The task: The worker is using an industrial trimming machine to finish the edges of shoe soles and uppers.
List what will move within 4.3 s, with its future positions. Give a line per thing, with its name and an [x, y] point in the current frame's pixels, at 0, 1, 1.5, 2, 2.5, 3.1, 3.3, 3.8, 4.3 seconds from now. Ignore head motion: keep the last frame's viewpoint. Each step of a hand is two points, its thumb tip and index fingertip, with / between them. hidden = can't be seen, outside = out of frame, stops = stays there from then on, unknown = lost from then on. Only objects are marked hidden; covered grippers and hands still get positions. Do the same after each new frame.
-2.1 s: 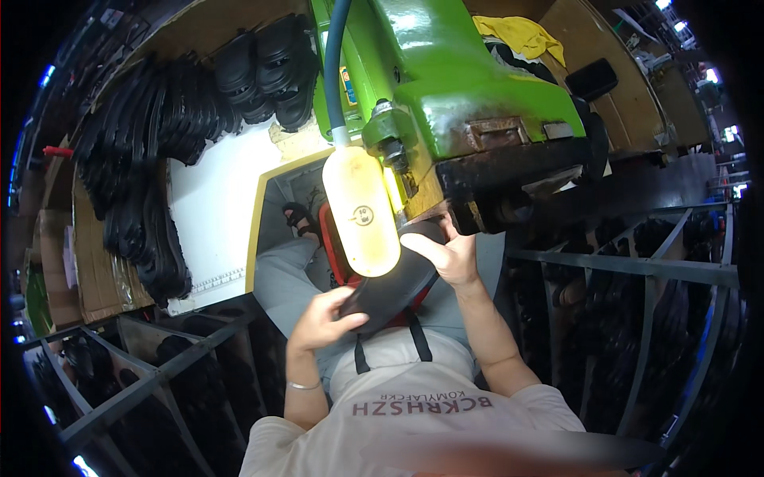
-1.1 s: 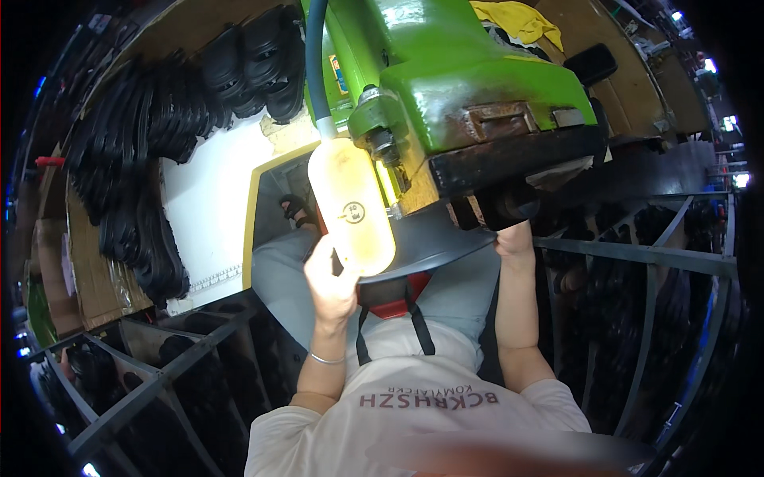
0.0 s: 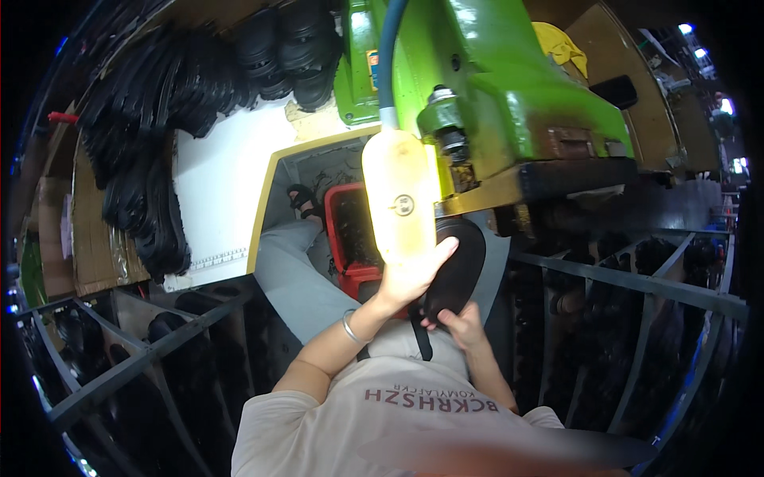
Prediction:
black shoe sole: [454, 267] [574, 80] [536, 71] hidden hidden hidden hidden hidden hidden
black shoe sole: [258, 42] [258, 42] [258, 42] [245, 89] [451, 265] [476, 254] [484, 235] [421, 255] [434, 271]
left hand: [446, 241]/[442, 241] [393, 227]/[393, 220] [294, 116]/[286, 107] [261, 140]/[230, 131] [452, 266]/[450, 246] [454, 236]/[450, 226] [443, 235]/[438, 222] [366, 282]/[365, 265] [418, 243]/[415, 231]
right hand: [438, 312]/[433, 306] [578, 109]/[584, 103] [520, 75]/[517, 77] [472, 201]/[464, 192] [459, 294]/[460, 270] [502, 277]/[512, 250] [530, 231]/[541, 208] [458, 238]/[462, 202] [424, 325]/[422, 302]

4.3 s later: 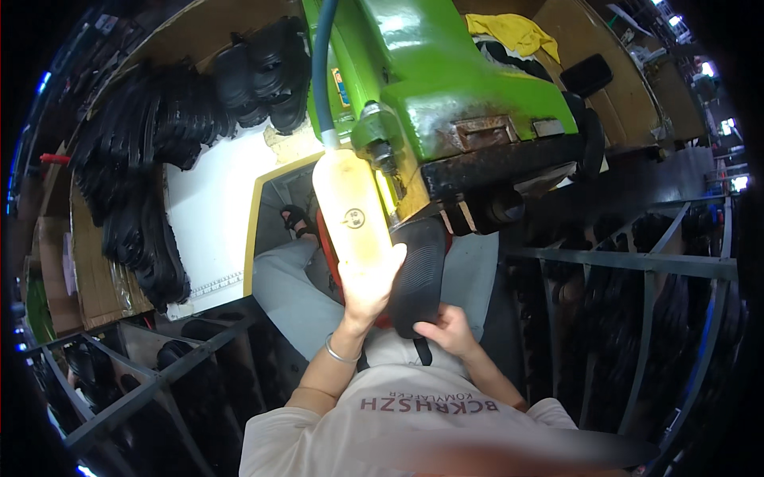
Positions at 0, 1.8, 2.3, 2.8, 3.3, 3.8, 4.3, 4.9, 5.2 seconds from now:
black shoe sole: [418, 277] [459, 246] [371, 259] [405, 251] [416, 243] [387, 277] [526, 184] [502, 67] hidden
black shoe sole: hidden hidden hidden hidden hidden hidden hidden [268, 70] [226, 168]
left hand: [397, 251]/[393, 240] [393, 233]/[381, 229] [314, 264]/[303, 254] [333, 249]/[323, 234] [346, 245]/[336, 232] [360, 310]/[343, 306] [314, 230]/[309, 216] [270, 78]/[243, 79] [218, 194]/[180, 193]
right hand: [415, 330]/[412, 309] [514, 223]/[514, 204] [432, 233]/[433, 203] [459, 217]/[460, 192] [473, 211]/[477, 179] [403, 236]/[410, 207] [560, 168]/[569, 157] [494, 89]/[509, 85] [458, 171]/[462, 160]

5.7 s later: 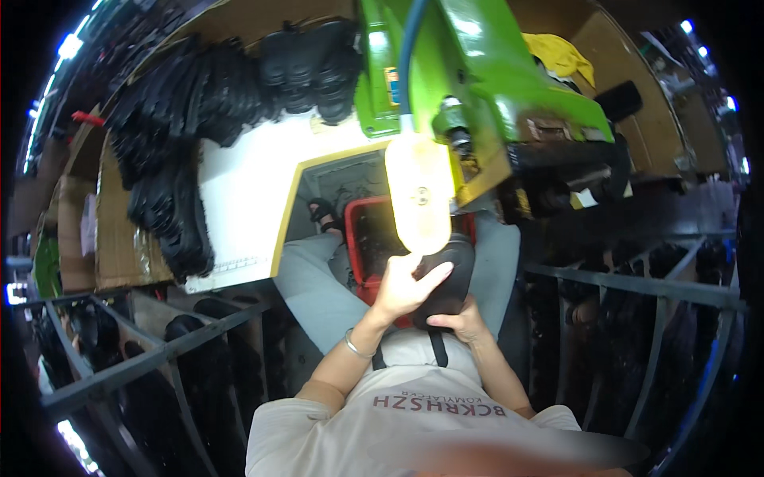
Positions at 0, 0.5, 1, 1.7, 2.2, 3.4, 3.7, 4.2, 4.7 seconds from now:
black shoe sole: [445, 280] [472, 273] [500, 241] [441, 259] [458, 241] [416, 262] [438, 265] [477, 274] [473, 277]
left hand: [445, 268]/[444, 256] [458, 249]/[456, 239] [446, 243]/[442, 236] [416, 284]/[411, 269] [429, 255]/[415, 232] [379, 255]/[369, 236] [423, 280]/[420, 260] [453, 244]/[446, 229] [448, 240]/[442, 230]
right hand: [430, 318]/[431, 293] [485, 320]/[495, 280] [549, 215]/[551, 199] [464, 228]/[470, 210] [515, 213]/[522, 202] [479, 225]/[490, 211] [457, 230]/[469, 207] [497, 305]/[499, 288] [476, 314]/[479, 296]

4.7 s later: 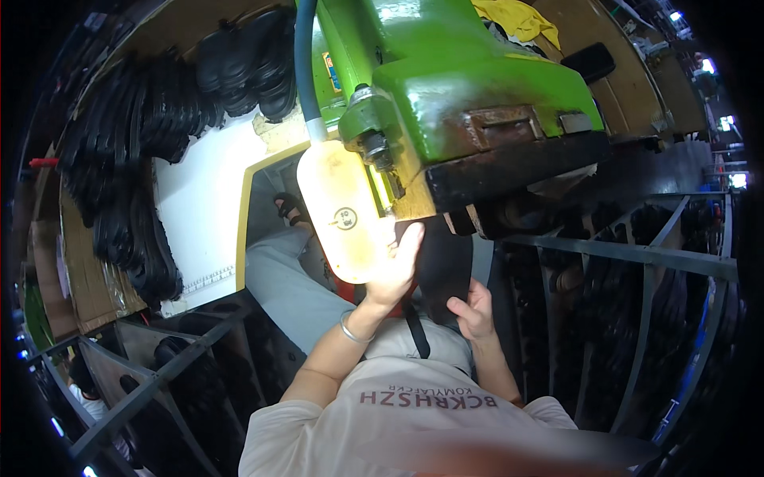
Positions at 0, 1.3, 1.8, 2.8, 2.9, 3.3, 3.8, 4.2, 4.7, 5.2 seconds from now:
black shoe sole: [443, 265] [444, 260] [452, 250] [400, 257] [403, 255] [447, 257] [455, 244] [394, 235] [389, 259] [579, 81]
left hand: [410, 231]/[402, 221] [424, 220]/[416, 225] [394, 239]/[381, 223] [378, 291]/[369, 271] [361, 278]/[349, 262] [429, 237]/[420, 225] [395, 230]/[377, 220] [320, 256]/[312, 243] [396, 295]/[389, 282] [325, 214]/[328, 214]
right hand: [452, 300]/[453, 281] [441, 311]/[435, 295] [504, 262]/[502, 252] [412, 235]/[435, 187] [443, 237]/[455, 199] [439, 296]/[430, 292] [500, 262]/[505, 244] [456, 215]/[463, 194] [400, 228]/[428, 201] [579, 113]/[588, 112]

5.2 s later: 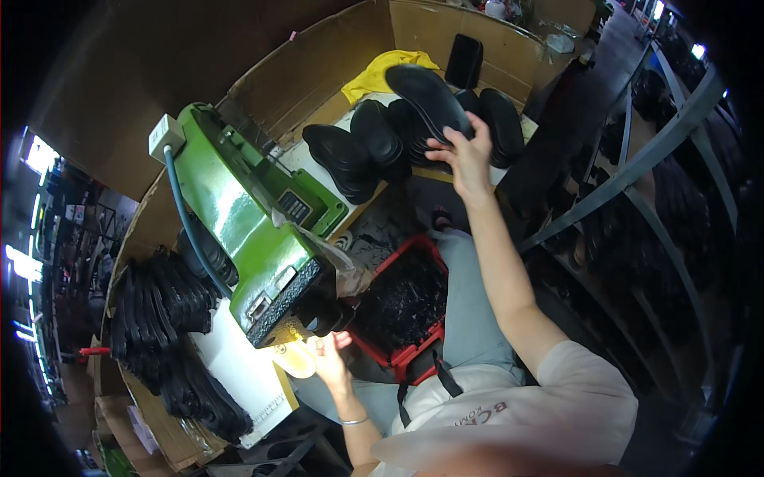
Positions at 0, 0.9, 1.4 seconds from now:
black shoe sole: hidden [221, 291] [393, 342]
left hand: [323, 333]/[327, 332] [240, 310]/[207, 316] [368, 347]/[355, 332]
right hand: [449, 130]/[462, 117] [413, 268]/[409, 257] [426, 358]/[412, 336]

